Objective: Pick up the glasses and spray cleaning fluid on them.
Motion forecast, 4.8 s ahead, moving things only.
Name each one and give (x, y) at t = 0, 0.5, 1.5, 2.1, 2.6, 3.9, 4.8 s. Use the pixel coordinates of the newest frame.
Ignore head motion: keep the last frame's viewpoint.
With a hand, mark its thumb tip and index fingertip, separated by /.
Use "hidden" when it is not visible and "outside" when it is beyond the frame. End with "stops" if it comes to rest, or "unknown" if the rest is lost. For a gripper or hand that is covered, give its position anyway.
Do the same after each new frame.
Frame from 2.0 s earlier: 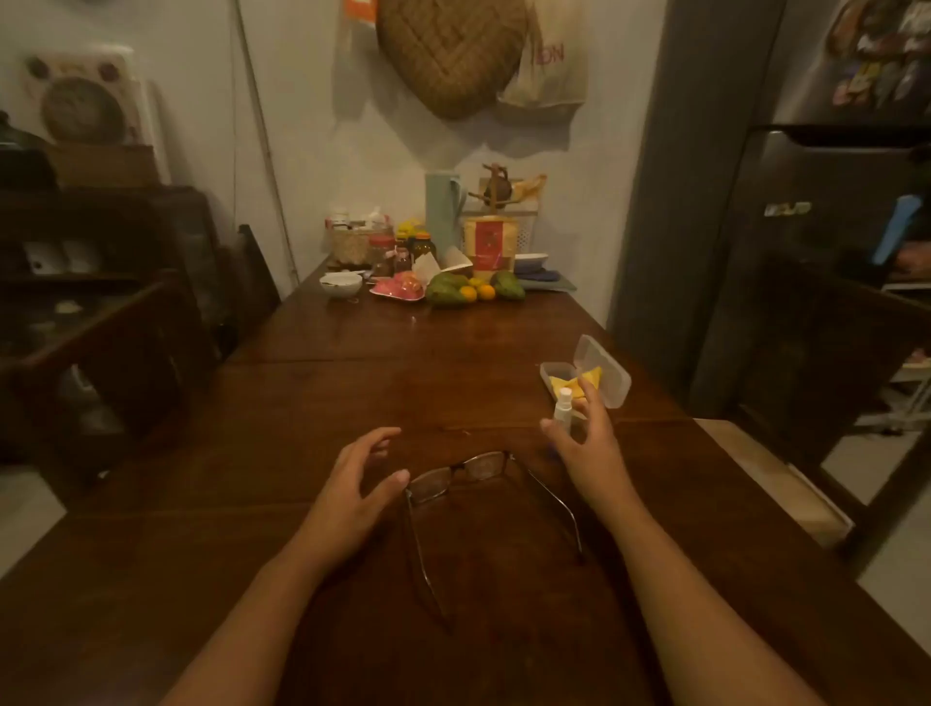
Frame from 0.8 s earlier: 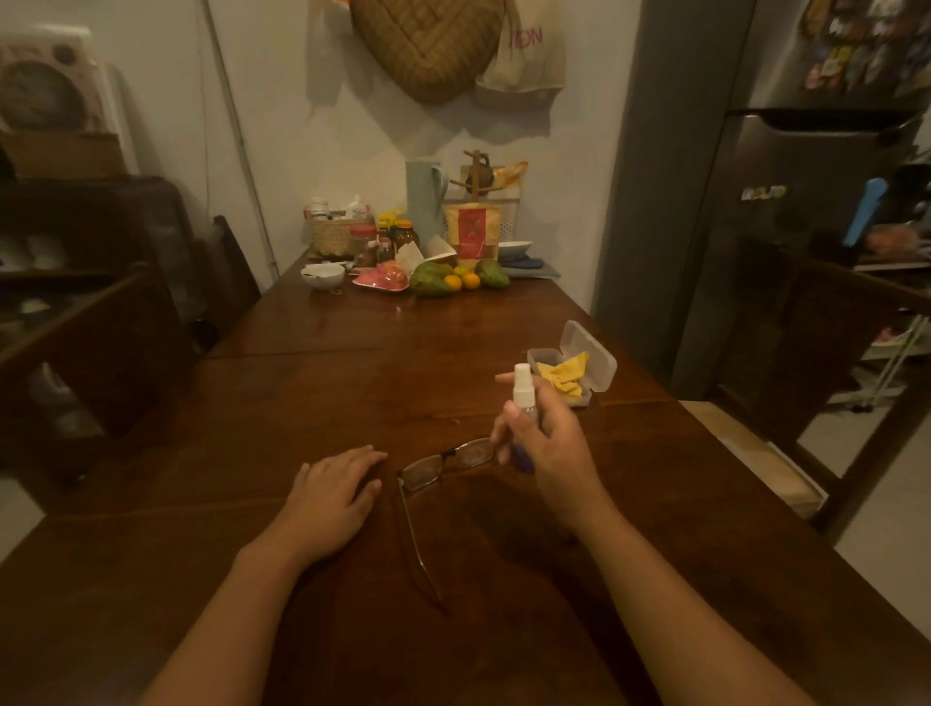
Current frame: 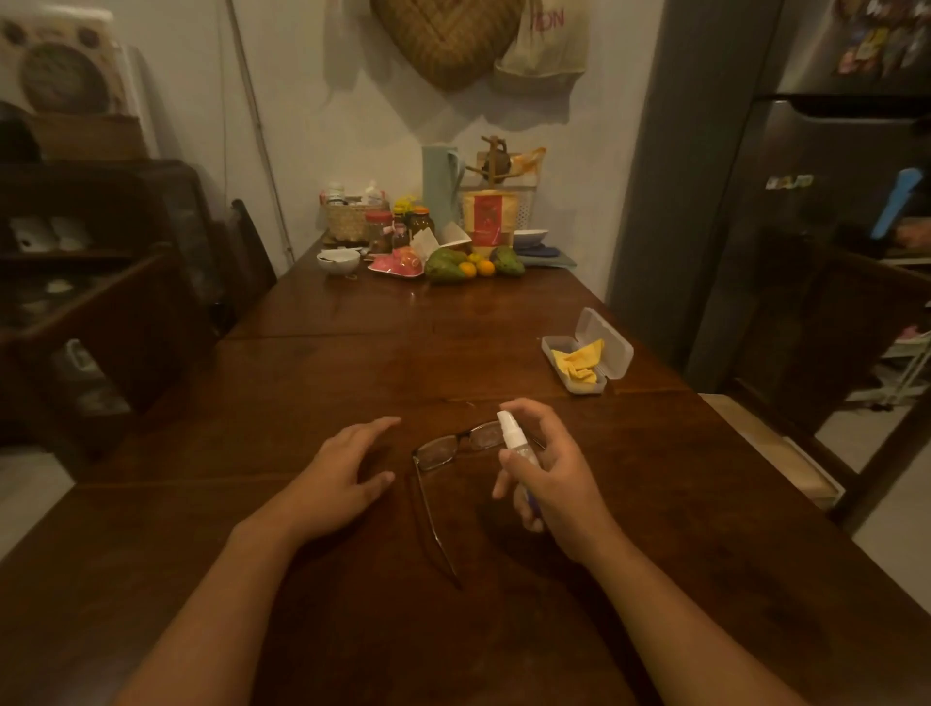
dark-framed eyeglasses: (461, 441) (460, 440) (447, 434) (451, 429) (458, 432) (496, 433) (432, 438)
small spray bottle: (521, 454) (514, 450) (516, 441) (523, 430) (512, 442) (468, 458) (513, 426)
left hand: (394, 473)/(405, 415) (408, 483)/(432, 471) (385, 431)/(388, 399) (386, 423)/(397, 407) (392, 424)/(407, 409) (412, 428)/(423, 415) (386, 453)/(401, 433)
right hand: (497, 445)/(500, 403) (491, 446)/(493, 406) (496, 444)/(486, 407) (504, 436)/(497, 396) (495, 455)/(482, 416) (449, 472)/(432, 421) (492, 436)/(488, 376)

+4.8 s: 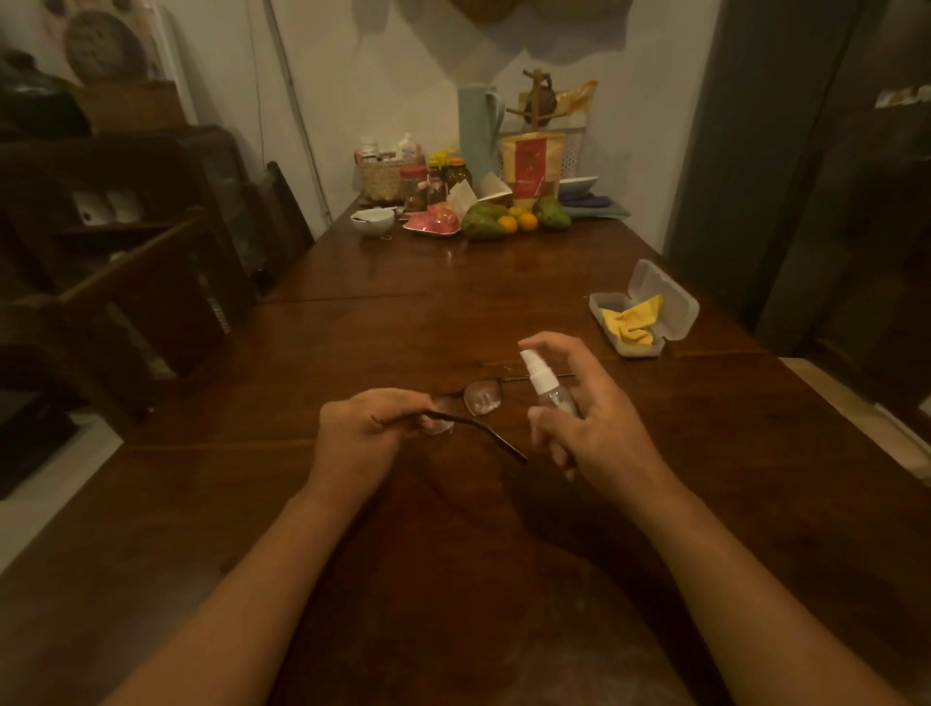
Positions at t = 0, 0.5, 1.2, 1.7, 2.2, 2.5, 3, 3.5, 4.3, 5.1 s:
dark-framed eyeglasses: (463, 405) (490, 398) (474, 412) (442, 398) (456, 396) (467, 393) (481, 394) (496, 394) (490, 385) (462, 420)
small spray bottle: (553, 393) (565, 388) (548, 411) (559, 398) (547, 407) (546, 413) (545, 406) (557, 394) (567, 390) (519, 427)
left hand: (414, 421)/(429, 399) (476, 434)/(488, 404) (474, 406)/(490, 395) (433, 395)/(446, 375) (437, 405)/(443, 382) (451, 408)/(455, 379) (462, 405)/(466, 386) (484, 400)/(490, 388) (480, 394)/(485, 380) (466, 403)/(462, 394)
right hand: (529, 404)/(524, 336) (541, 398)/(535, 332) (523, 430)/(509, 363) (530, 404)/(526, 343) (519, 412)/(509, 358) (520, 421)/(501, 368) (518, 419)/(505, 361) (527, 396)/(520, 350) (536, 400)/(526, 342) (492, 442)/(470, 381)

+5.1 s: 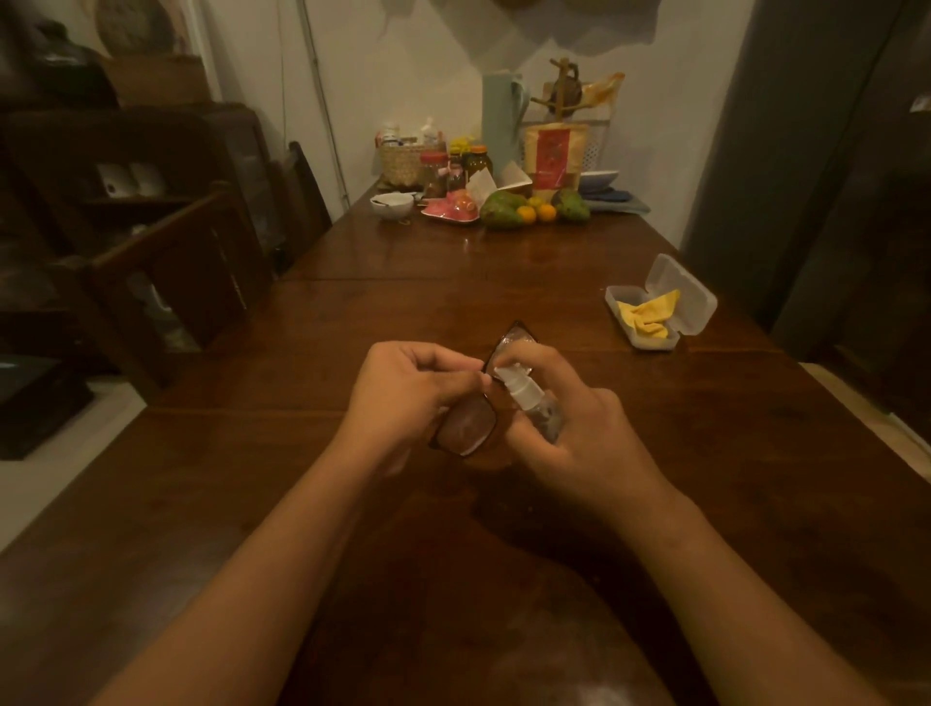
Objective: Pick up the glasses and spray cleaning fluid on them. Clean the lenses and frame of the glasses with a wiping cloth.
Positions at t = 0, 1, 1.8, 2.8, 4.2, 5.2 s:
dark-framed eyeglasses: (479, 397) (467, 401) (470, 376) (473, 400) (496, 398) (512, 401)
small spray bottle: (537, 405) (502, 419) (548, 381) (567, 352) (551, 325) (551, 325)
yellow wiping cloth: (649, 314) (649, 314) (649, 314) (649, 314) (649, 314) (622, 307)
left hand: (483, 381)/(481, 372) (472, 368)/(477, 373) (471, 369)/(470, 362) (470, 404)/(469, 395) (488, 410)/(491, 400) (500, 410)/(506, 396)
right hand: (509, 418)/(491, 357) (473, 429)/(456, 373) (525, 393)/(532, 335) (551, 361)/(548, 347) (598, 333)/(592, 315) (636, 320)/(642, 308)

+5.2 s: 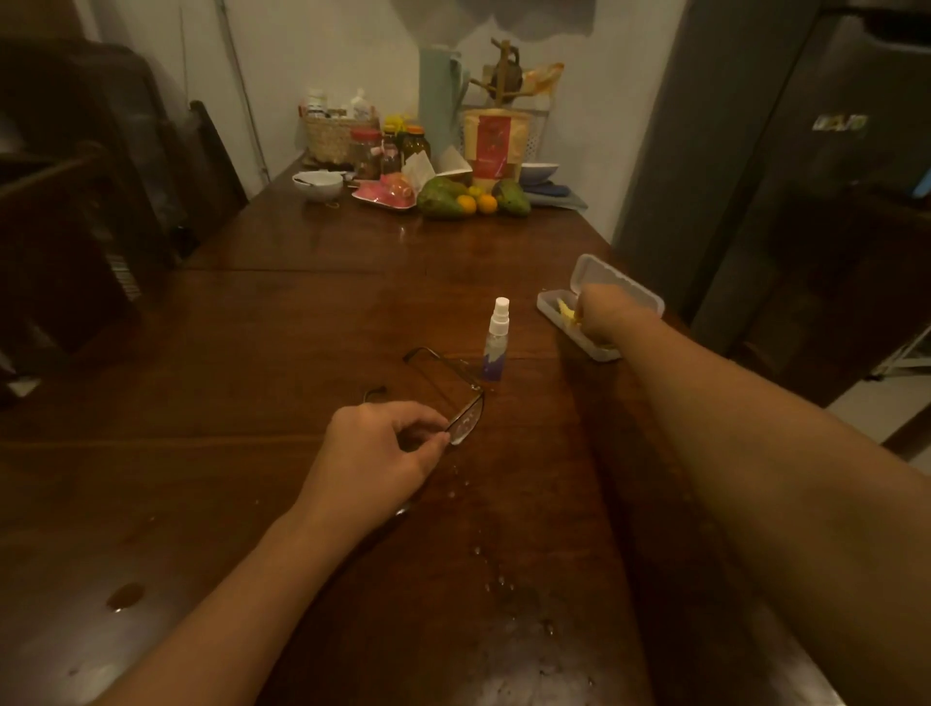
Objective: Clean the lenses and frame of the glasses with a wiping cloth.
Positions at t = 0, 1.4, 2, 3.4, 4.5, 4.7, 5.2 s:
dark-framed eyeglasses: (457, 422) (420, 414) (429, 434) (419, 431) (421, 431) (424, 432) (415, 423)
yellow wiping cloth: (569, 311) (508, 435) (504, 450) (476, 453) (479, 457) (477, 451) (468, 447)
translucent plastic glasses case: (599, 301) (608, 322) stops
left hand: (443, 433)/(449, 416) (415, 409)/(418, 395) (427, 412)/(440, 401) (424, 403)/(433, 391) (423, 401)/(433, 394) (428, 403)/(436, 394) (418, 398)/(427, 387)
right hand: (580, 324)/(585, 310) (504, 385)/(495, 369) (484, 405)/(472, 382) (487, 412)/(466, 375) (476, 412)/(458, 373) (481, 406)/(470, 360) (473, 425)/(461, 371)

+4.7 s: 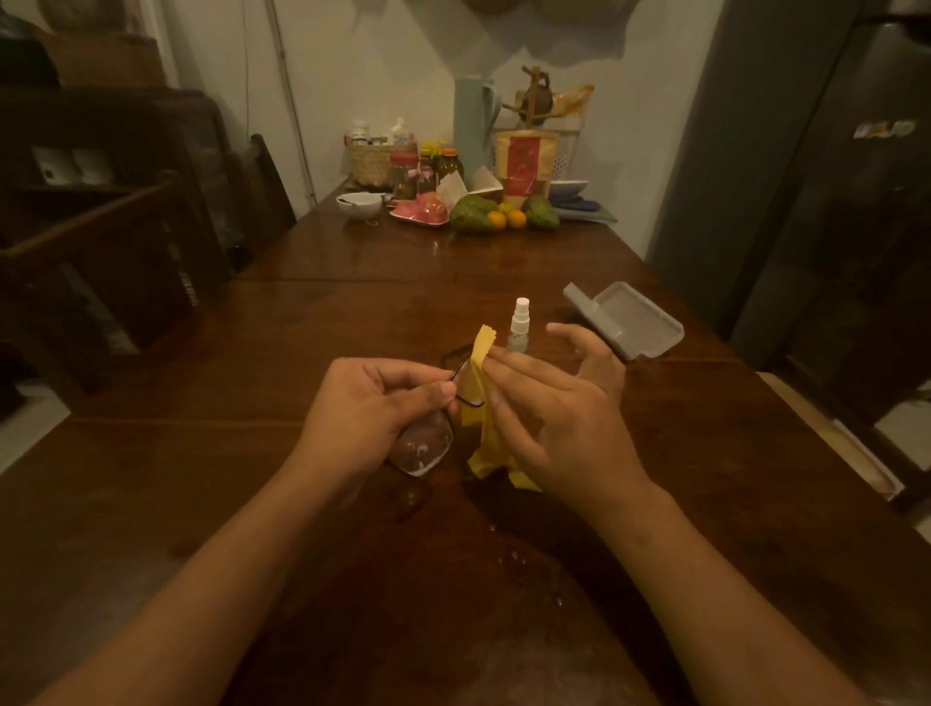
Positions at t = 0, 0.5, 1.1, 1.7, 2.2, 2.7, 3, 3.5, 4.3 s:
dark-framed eyeglasses: (444, 412) (436, 402) (439, 404) (436, 399) (435, 393) (444, 403) stops
yellow wiping cloth: (483, 410) (477, 406) (479, 438) (486, 430) (486, 432) (486, 405) (484, 406) (494, 425) (495, 433)
left hand: (448, 385)/(456, 378) (439, 380)/(447, 370) (441, 380)/(451, 378) (440, 375)/(448, 371) (435, 367)/(440, 369) (445, 376)/(454, 372) stops
right hand: (497, 390)/(488, 349) (489, 407)/(480, 360) (483, 397)/(467, 365) (486, 394)/(478, 359) (492, 395)/(486, 361) (489, 395)/(492, 329) (493, 393)/(485, 337) (503, 381)/(496, 340) (497, 386)/(484, 348)

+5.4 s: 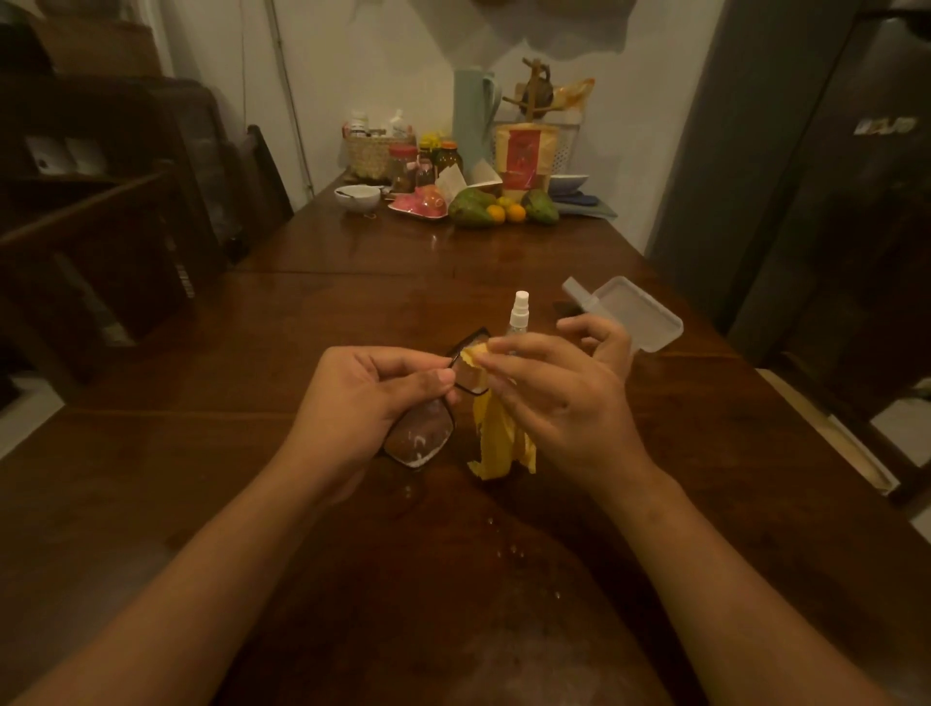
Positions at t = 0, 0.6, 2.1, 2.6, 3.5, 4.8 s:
dark-framed eyeglasses: (442, 399) (426, 393) (435, 395) (432, 392) (424, 389) (436, 357)
yellow wiping cloth: (498, 426) (498, 445) (482, 341) (482, 343) (477, 360) (389, 415)
left hand: (445, 375)/(456, 368) (423, 382)/(431, 373) (434, 370)/(444, 370) (431, 366)/(440, 363) (428, 366)/(432, 368) (423, 354)/(424, 360)
right hand: (498, 373)/(486, 345) (477, 469)/(467, 423) (508, 375)/(480, 337) (516, 382)/(480, 343) (503, 390)/(479, 355) (413, 452)/(373, 413)

